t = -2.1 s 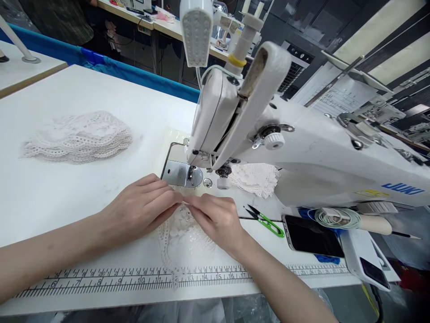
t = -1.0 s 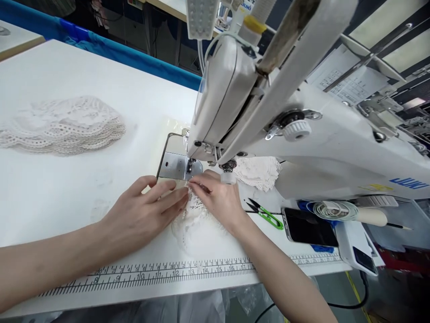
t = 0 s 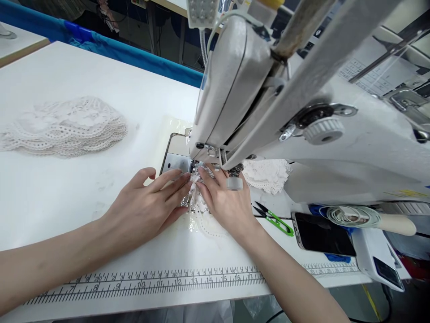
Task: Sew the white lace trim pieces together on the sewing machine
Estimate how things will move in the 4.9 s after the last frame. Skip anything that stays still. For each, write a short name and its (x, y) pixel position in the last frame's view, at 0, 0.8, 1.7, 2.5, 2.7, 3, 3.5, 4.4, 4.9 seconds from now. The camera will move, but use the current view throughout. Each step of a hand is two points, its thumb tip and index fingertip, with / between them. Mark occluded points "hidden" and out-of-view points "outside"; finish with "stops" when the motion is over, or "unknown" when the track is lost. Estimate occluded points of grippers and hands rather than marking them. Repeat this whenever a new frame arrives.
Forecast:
white lace trim piece: (200, 206) (202, 197) (202, 181) (197, 182) (197, 181) (199, 177) (201, 173) (197, 169) (200, 197)
left hand: (186, 198)/(195, 184) (188, 200)/(198, 183) (190, 175)/(188, 182) (184, 206)/(191, 190) (185, 205)/(192, 189) (188, 198)/(192, 183) (181, 196)/(192, 187) (185, 185)/(192, 177) (190, 203)/(195, 189)
right hand: (200, 182)/(200, 168) (203, 178)/(200, 167) (197, 185)/(198, 182) (202, 196)/(192, 197) (202, 196)/(192, 196) (204, 191)/(192, 190) (196, 193)/(192, 188) (198, 185)/(195, 177) (209, 177)/(200, 168)

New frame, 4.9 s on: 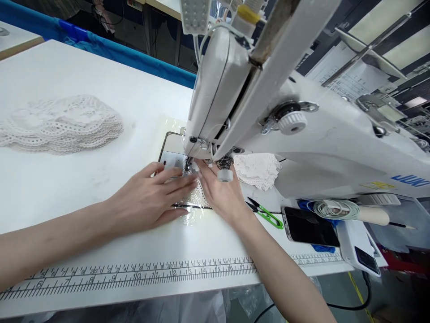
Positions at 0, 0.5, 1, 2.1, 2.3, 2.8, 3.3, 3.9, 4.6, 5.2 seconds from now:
white lace trim piece: (195, 193) (175, 188) (166, 155) (164, 162) (163, 160) (177, 176) (161, 164) (160, 163) (160, 159) (162, 158)
left hand: (185, 197)/(190, 185) (164, 176)/(169, 174) (178, 187)/(185, 174) (172, 189)/(177, 189) (175, 188)/(179, 185) (187, 176)/(183, 177) (168, 195)/(187, 188) (172, 188)/(187, 185) (174, 187)/(184, 183) (176, 189)/(183, 182)
right hand: (203, 174)/(195, 165) (219, 182)/(197, 182) (205, 192)/(184, 187) (199, 184)/(186, 180) (200, 178)/(187, 181) (190, 178)/(187, 180) (188, 196)/(185, 193) (189, 192)/(183, 187) (189, 187)/(187, 180) (206, 181)/(187, 179)

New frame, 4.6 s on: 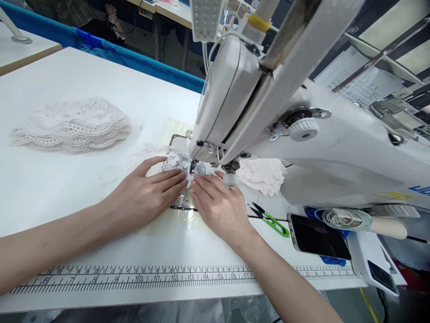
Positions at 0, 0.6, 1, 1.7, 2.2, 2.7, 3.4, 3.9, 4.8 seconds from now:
white lace trim piece: (165, 161) (167, 160) (169, 156) (163, 147) (115, 218) (46, 136) (76, 123) (70, 121) (70, 121)
left hand: (177, 190)/(187, 185) (180, 191)/(186, 185) (180, 191)/(186, 184) (173, 171)/(180, 164) (118, 185)/(119, 199) (3, 86)/(32, 116) (36, 72)/(54, 82) unknown
right hand: (193, 190)/(191, 183) (210, 185)/(191, 181) (205, 184)/(191, 180) (207, 184)/(194, 178) (107, 217)/(126, 207) (70, 117)/(84, 132) (128, 125)/(125, 126) (248, 183)/(239, 178) (238, 175)/(232, 170)

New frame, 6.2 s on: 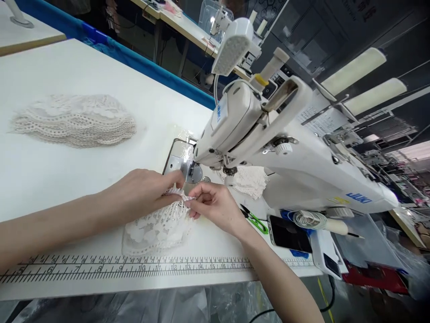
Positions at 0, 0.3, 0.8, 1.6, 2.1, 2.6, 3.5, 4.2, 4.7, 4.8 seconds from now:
white lace trim piece: (158, 226) (165, 217) (170, 220) (173, 221) (172, 226) (170, 231) (179, 219) (185, 201) stops
left hand: (179, 193)/(175, 190) (178, 187)/(179, 191) (176, 191)/(184, 194) (177, 197)/(177, 200) (167, 194)/(184, 196) (175, 199)/(184, 206) (185, 204)/(188, 195) (183, 191)/(193, 183) (186, 189)/(195, 183) (187, 190)/(193, 183)
right hand: (178, 206)/(189, 204) (190, 197)/(187, 192) (192, 201)/(187, 194) (196, 204)/(188, 212) (192, 210)/(192, 219) (190, 215)/(191, 223) (191, 185)/(183, 183) (202, 189)/(196, 179) stops

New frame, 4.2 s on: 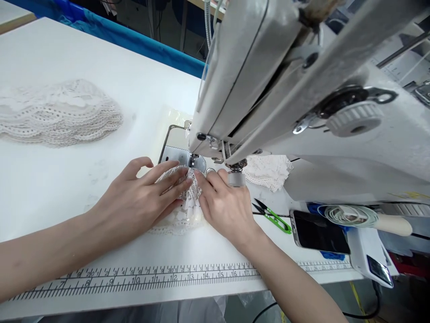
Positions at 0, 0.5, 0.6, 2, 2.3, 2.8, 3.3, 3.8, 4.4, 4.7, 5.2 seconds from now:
white lace trim piece: (181, 203) (183, 200) (184, 201) (189, 179) (191, 176) (191, 176) (183, 181) (187, 175) (188, 169) (193, 162) (186, 169)
right hand: (205, 184)/(197, 172) (206, 181)/(198, 169) (207, 182)/(198, 169) (202, 192)/(198, 198) (202, 188)/(193, 183) (206, 184)/(192, 180) (204, 195)/(190, 197) (207, 187)/(191, 189) (202, 178)/(191, 180) (197, 172)/(192, 172) (200, 185)/(191, 189)

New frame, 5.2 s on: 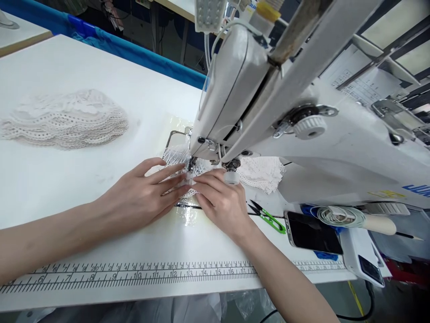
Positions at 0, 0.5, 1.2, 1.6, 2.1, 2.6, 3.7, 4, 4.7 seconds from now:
white lace trim piece: (186, 170) (186, 162) (184, 158) (184, 154) (184, 149) (184, 148) (188, 193) (189, 194) (190, 187)
left hand: (172, 193)/(192, 190) (177, 183)/(192, 180) (179, 185)/(187, 179) (181, 181)/(188, 175) (182, 178)/(190, 173) (181, 177)/(189, 170) (182, 190)/(191, 179) (182, 191)/(191, 177) (183, 197)/(189, 182)
right hand: (200, 185)/(190, 189) (200, 179)/(192, 179) (193, 187)/(193, 179) (194, 184)/(194, 174) (194, 181)/(194, 171) (193, 180)/(194, 170) (204, 184)/(193, 176) stops

